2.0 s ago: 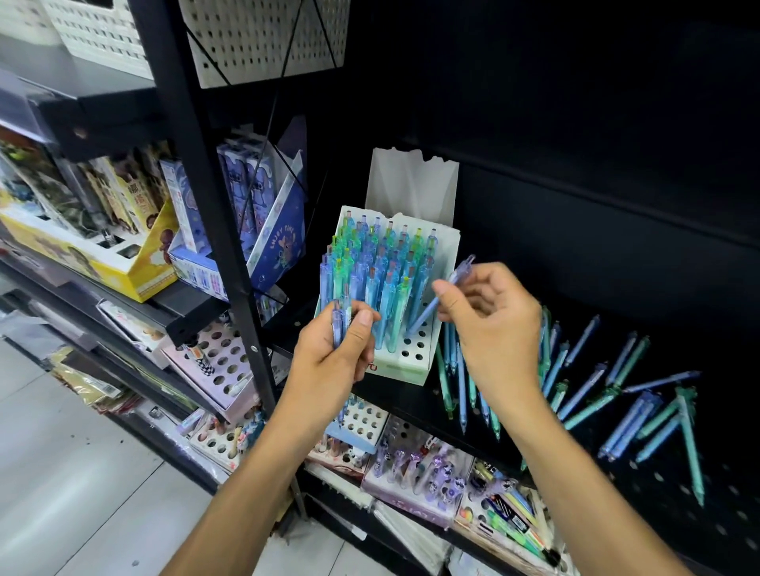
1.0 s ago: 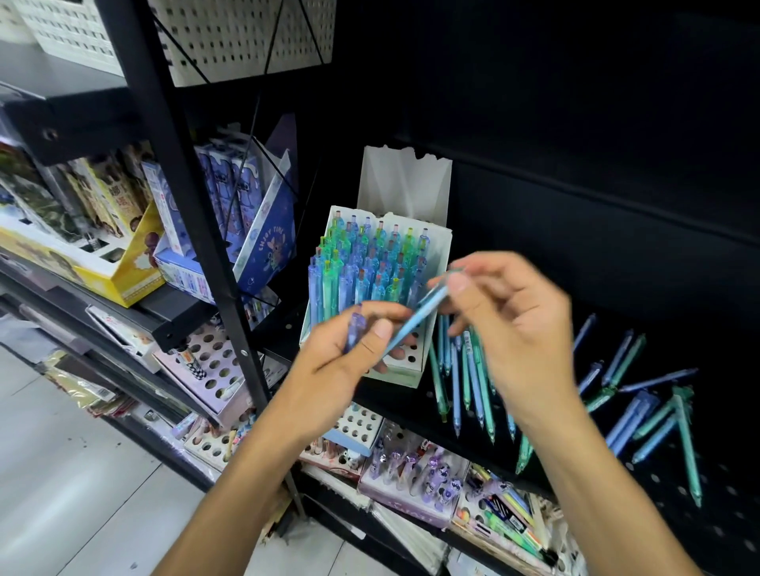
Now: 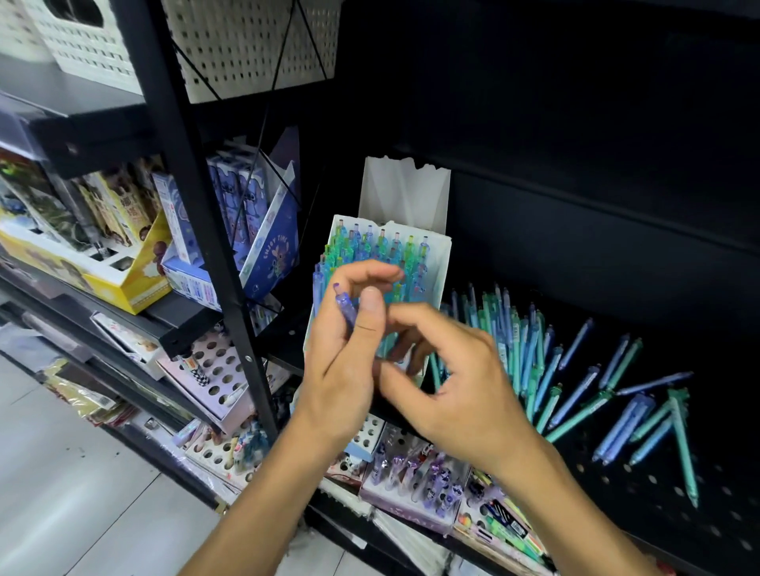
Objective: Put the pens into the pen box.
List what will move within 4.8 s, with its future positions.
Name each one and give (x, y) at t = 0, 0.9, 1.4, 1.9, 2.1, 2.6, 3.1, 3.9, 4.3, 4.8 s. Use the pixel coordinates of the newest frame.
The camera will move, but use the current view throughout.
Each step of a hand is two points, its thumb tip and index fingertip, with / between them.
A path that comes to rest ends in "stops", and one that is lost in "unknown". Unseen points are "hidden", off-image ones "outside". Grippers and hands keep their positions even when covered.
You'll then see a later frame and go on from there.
purple-blue pen: (349, 311) (448, 255) (438, 258) (434, 262) (433, 271) (433, 271) hidden hidden hidden hidden
bunch of blue and green pens: (632, 422) (632, 422) (632, 422) (632, 422) (632, 422) (640, 422) (646, 423) (663, 428) (696, 419) (720, 387)
green pen: (685, 451) (685, 451) (685, 451) (685, 451) (685, 451) (685, 451) (695, 451) outside outside outside
left hand: (370, 290)/(392, 278) (389, 279)/(371, 249) (390, 278)/(373, 246) (389, 277)/(373, 247) (389, 278)/(373, 247) (529, 360)/(529, 327) (682, 382)/(669, 367) (740, 374)/(723, 364) (716, 433)/(702, 403) (743, 369)/(728, 382)
right hand: (378, 353)/(378, 323) (442, 258)/(454, 206) (432, 260)/(439, 223) (433, 254)/(436, 232) (437, 248)/(442, 223) (569, 343)/(569, 334) (683, 456)/(703, 445) outside outside (757, 463)/outside

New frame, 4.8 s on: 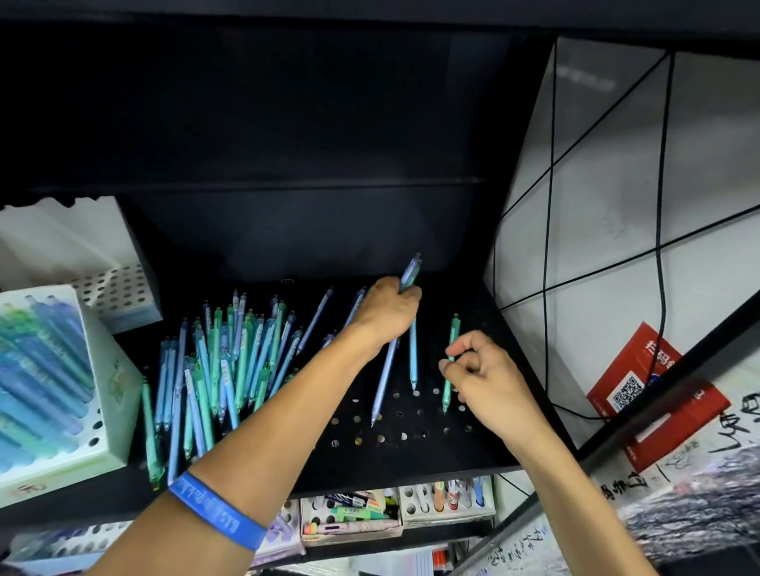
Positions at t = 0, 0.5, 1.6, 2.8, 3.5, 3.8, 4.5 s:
bunch of blue and green pens: (406, 309) (382, 289) (354, 353) (291, 354) (247, 356) (258, 351) (237, 350)
purple-blue pen: (385, 378) (396, 372) (400, 370) (304, 347) hidden hidden hidden
green pen: hidden hidden hidden hidden (339, 400) (370, 393) (265, 355)
left hand: (416, 287)/(415, 301) (380, 262)/(392, 266) (363, 374)/(345, 352) (311, 301)/(326, 329) (271, 318)/(274, 326) (287, 318)/(278, 326) (273, 331)/(272, 329)
right hand: (440, 359)/(446, 356) (448, 354)/(456, 347) (393, 365)/(413, 385) (294, 336)/(301, 357) (317, 363)/(342, 364) (341, 362)/(358, 367) (343, 296)/(366, 304)

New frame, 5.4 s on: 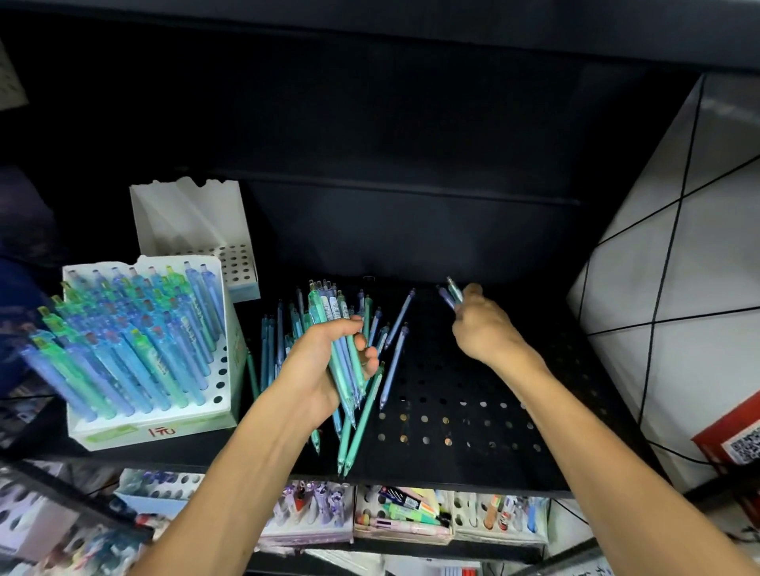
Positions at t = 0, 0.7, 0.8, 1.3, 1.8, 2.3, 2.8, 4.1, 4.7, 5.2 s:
bunch of blue and green pens: (337, 350) (343, 355) (349, 359) (356, 345) (345, 361) (290, 351) (94, 391) (52, 402) (70, 391) (45, 406)
small bunch of purple and green pens: (456, 299) (418, 340) (437, 342) (413, 336) (398, 341) hidden hidden hidden hidden hidden
purple-blue pen: (394, 366) (426, 349) (442, 351) (413, 327) (398, 329) (404, 280) (219, 276) (189, 307) hidden hidden
green pen: hidden hidden hidden hidden hidden (342, 354) (150, 397) (93, 412) (147, 333) (197, 324)
purple-blue pen: hidden hidden hidden hidden hidden (306, 340) (128, 382) (81, 391) (111, 382) (75, 385)
left hand: (365, 329)/(367, 324) (377, 325)/(356, 326) (387, 329)/(350, 329) (396, 333)/(370, 330) (388, 320)/(382, 355) (323, 308)/(302, 323) (143, 347)/(131, 343) (111, 357)/(76, 365) (129, 351)/(126, 354) (93, 358)/(96, 363)
right hand: (460, 317)/(464, 305) (426, 355)/(431, 336) (432, 342)/(436, 336) (391, 312)/(378, 309) (379, 337)/(357, 316) (393, 296)/(373, 288) (248, 265)/(242, 256) (207, 289)/(218, 287) (173, 272)/(160, 272) (208, 297)/(210, 292)

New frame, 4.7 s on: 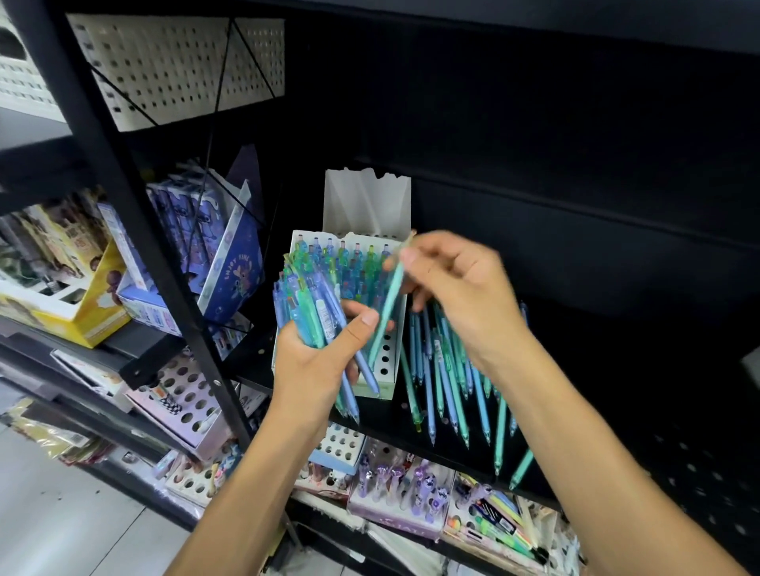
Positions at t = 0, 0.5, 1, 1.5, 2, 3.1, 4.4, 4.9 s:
bunch of blue and green pens: (321, 335) (299, 341) (311, 340) (313, 336) (307, 346) (358, 365) (324, 365) (349, 373)
purple-blue pen: (349, 335) (319, 331) (333, 332) (414, 302) (404, 296) hidden hidden hidden
green pen: hidden hidden hidden hidden hidden (365, 326) (392, 326) (391, 320)
purple-blue pen: hidden hidden hidden hidden hidden (368, 377) (340, 372) (406, 319)
left hand: (367, 313)/(362, 314) (339, 312)/(332, 317) (351, 311)/(346, 318) (354, 307)/(352, 327) (343, 315)/(338, 335) (405, 347)/(381, 360) (356, 329)/(363, 346) (386, 352)/(395, 366)
right hand: (411, 253)/(404, 252) (411, 280)/(409, 275) (378, 304)/(385, 306) (409, 330)/(401, 266) (402, 297)/(411, 291) (371, 302)/(371, 305) (388, 303)/(390, 302) (421, 270)/(418, 269)

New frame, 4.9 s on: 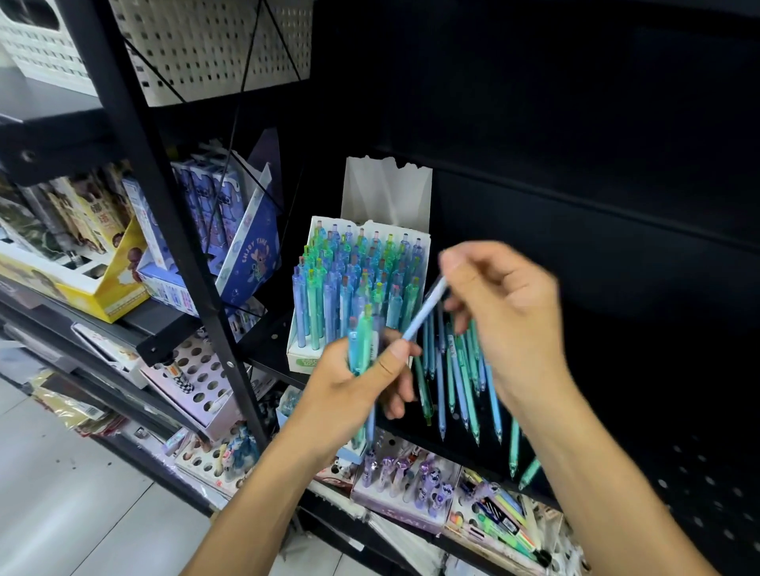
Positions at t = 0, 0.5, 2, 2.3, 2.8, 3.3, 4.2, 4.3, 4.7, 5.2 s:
white pen box with green base: (360, 299) (360, 299) (654, 330) (661, 351) (675, 369) stops
white pen box with blue base: (387, 196) (387, 196) (387, 196) (387, 196) (392, 221) (373, 257) (363, 274) stops
bunch of blue and green pens: (363, 362) (286, 340) (589, 351) (610, 351) (391, 265) (367, 310) (285, 295) (295, 298) (307, 317) (293, 308)
green pen: hidden hidden hidden hidden hidden hidden (402, 214) (382, 220) (335, 241) (324, 237)
left hand: (402, 343)/(409, 358) (314, 308)/(327, 323) (643, 342)/(628, 339) (650, 347)/(656, 346) (379, 281)/(379, 259) (350, 324)/(360, 307) (304, 306)/(316, 304) (312, 307)/(317, 308) (311, 325)/(317, 330) (316, 319)/(322, 322)
right hand: (443, 261)/(440, 260) (440, 285)/(438, 277) (708, 401)/(743, 371) outside (527, 370)/(522, 366) (453, 331)/(446, 325) (425, 194)/(420, 192) (398, 206)/(389, 199) (345, 223)/(340, 216) (337, 225)/(339, 230)

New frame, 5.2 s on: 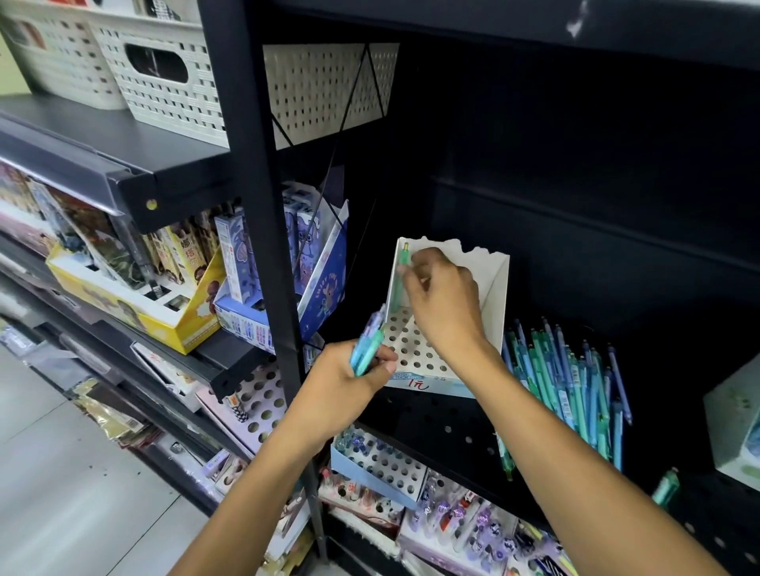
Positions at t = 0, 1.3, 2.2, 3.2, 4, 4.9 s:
bunch of blue and green pens: (366, 348) (345, 369) (341, 376) (369, 384) hidden hidden
purple-blue pen: hidden (352, 337) (422, 288) (406, 286) hidden hidden
green pen: hidden (349, 372) (346, 374) (393, 337) (400, 308) (399, 304)
light blue pen: hidden (340, 378) (337, 378) (368, 384) (336, 350) (419, 308)
left hand: (389, 361)/(394, 363) (387, 347)/(395, 362) (369, 348)/(385, 352) (409, 350)/(429, 357) (354, 334)/(373, 320) (414, 382)/(372, 309)
right hand: (412, 263)/(412, 268) (412, 265)/(415, 272) (432, 258)/(444, 263) (405, 300)/(393, 310) (410, 279)/(402, 281) (442, 284)/(431, 272)

